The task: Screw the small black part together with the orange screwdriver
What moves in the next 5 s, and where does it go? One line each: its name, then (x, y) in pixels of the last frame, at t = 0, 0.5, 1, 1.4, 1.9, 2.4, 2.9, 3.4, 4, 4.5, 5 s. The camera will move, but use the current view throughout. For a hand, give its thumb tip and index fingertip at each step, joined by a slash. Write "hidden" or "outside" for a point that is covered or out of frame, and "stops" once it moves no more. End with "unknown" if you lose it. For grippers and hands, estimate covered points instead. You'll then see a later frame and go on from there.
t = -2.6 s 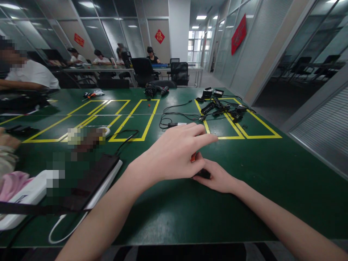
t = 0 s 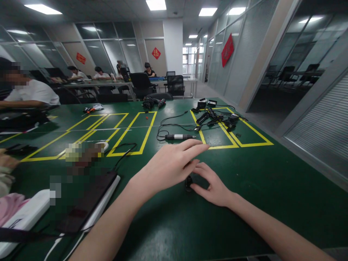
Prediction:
left hand: (192, 161)/(209, 149) (199, 162)/(193, 154) (189, 169)/(202, 157) (191, 169)/(204, 154) (192, 169)/(205, 154) (189, 168)/(207, 152) (195, 160)/(203, 154) (190, 162)/(203, 151) (192, 163)/(207, 153) (200, 159)/(208, 152) (194, 158)/(208, 149)
right hand: (192, 186)/(187, 172) (188, 183)/(184, 173) (184, 178)/(188, 178) (186, 176)/(185, 178) (185, 176)/(187, 175) (188, 174)/(184, 178) (192, 183)/(183, 178) (192, 187)/(185, 177) (189, 184)/(186, 174) (184, 180)/(187, 180) (187, 175)/(183, 178)

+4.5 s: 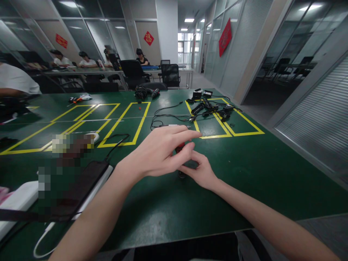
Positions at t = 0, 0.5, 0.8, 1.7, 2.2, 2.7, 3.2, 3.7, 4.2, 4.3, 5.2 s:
left hand: (192, 145)/(201, 138) (186, 144)/(201, 135) (189, 144)/(197, 140) (186, 145)/(195, 144) (182, 149)/(198, 144) (184, 147)/(195, 143) (182, 149)/(200, 137) (183, 151)/(201, 139) stops
right hand: (177, 167)/(180, 167) (180, 162)/(176, 165) (177, 166)/(180, 165) (178, 166)/(180, 165) (182, 163)/(178, 166) (185, 173)/(178, 166) stops

